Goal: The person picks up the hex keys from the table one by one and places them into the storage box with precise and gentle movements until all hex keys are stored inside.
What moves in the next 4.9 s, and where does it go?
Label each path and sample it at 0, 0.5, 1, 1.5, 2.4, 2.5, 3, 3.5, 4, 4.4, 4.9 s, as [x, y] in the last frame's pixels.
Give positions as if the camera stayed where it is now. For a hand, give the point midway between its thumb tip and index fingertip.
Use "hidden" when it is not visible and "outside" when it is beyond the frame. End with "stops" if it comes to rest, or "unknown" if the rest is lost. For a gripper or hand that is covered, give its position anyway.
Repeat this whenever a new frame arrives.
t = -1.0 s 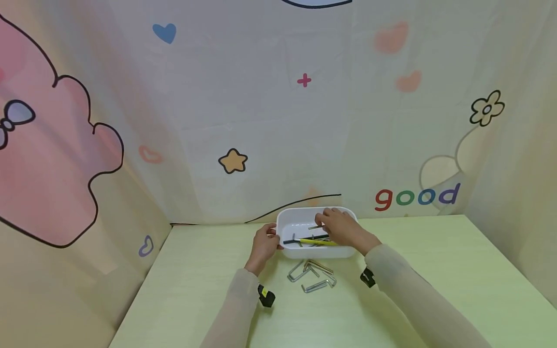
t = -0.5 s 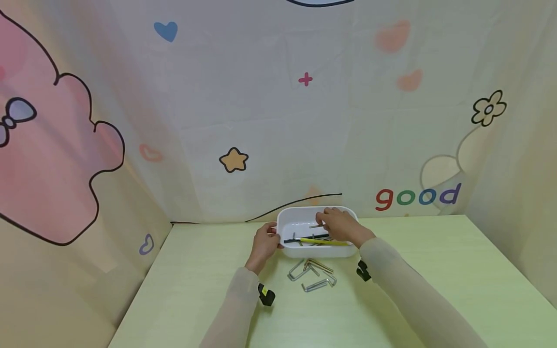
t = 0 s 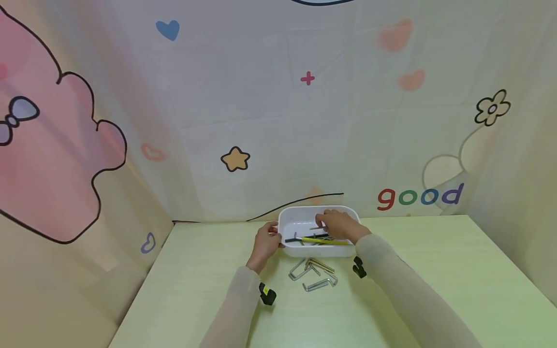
right hand: [321, 225] [326, 222] [337, 220] [349, 220] [357, 220] [358, 220] [357, 221] [355, 221] stops

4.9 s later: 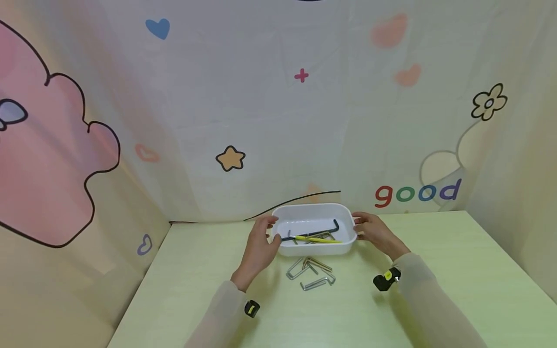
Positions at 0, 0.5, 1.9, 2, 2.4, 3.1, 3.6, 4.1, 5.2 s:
silver hex key: [313, 286] [313, 286] [317, 286] [317, 286] [319, 289] [318, 296] [318, 296] [318, 290] [306, 250]
left hand: [282, 223] [302, 244] [317, 279] [317, 279] [314, 280] [317, 282] [318, 283] [315, 278] [303, 244]

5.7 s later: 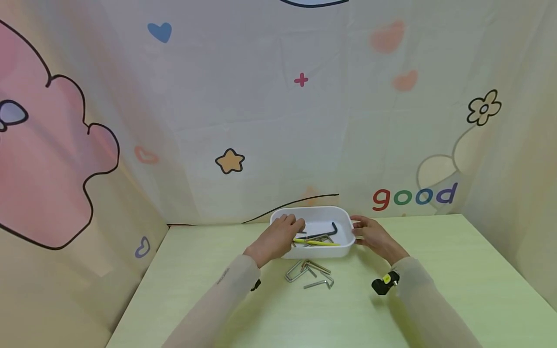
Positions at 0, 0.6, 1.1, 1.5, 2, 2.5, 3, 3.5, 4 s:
silver hex key: [302, 233] [307, 224] [308, 222] [310, 224] [309, 230] stops
left hand: [298, 231] [304, 223] [307, 223] [309, 223] [312, 219] [315, 219] [316, 230] [317, 249] [319, 267]

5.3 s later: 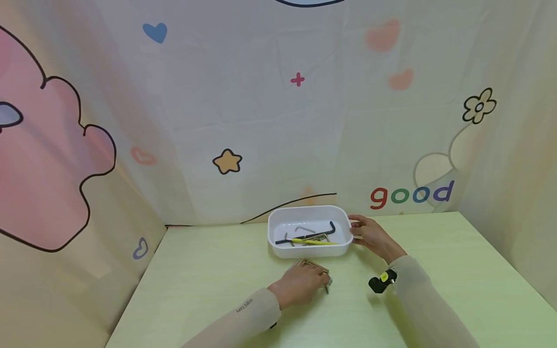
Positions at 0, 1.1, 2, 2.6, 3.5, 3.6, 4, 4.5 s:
silver hex key: [326, 286] [318, 285] [306, 267] [302, 246] [304, 227] stops
left hand: [321, 277] [317, 272] [306, 253] [298, 240] [300, 225] [301, 224] [304, 222] [306, 222]

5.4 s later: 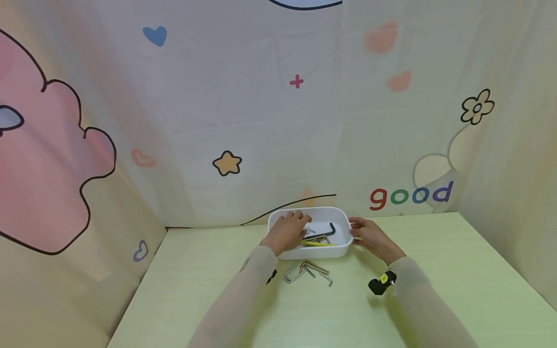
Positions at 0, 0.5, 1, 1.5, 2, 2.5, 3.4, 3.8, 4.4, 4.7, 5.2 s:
left hand: [309, 222] [312, 227] [316, 235] [320, 248] [324, 265] [321, 268] stops

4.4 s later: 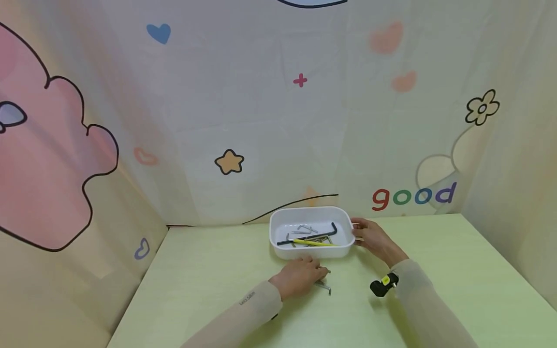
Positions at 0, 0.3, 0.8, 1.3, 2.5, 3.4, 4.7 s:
gold hex key: [327, 271] [327, 271] [326, 271] [326, 272] [314, 241] [313, 228] [308, 228]
left hand: [320, 269] [320, 269] [320, 268] [319, 265] [309, 237] [311, 223] [308, 225]

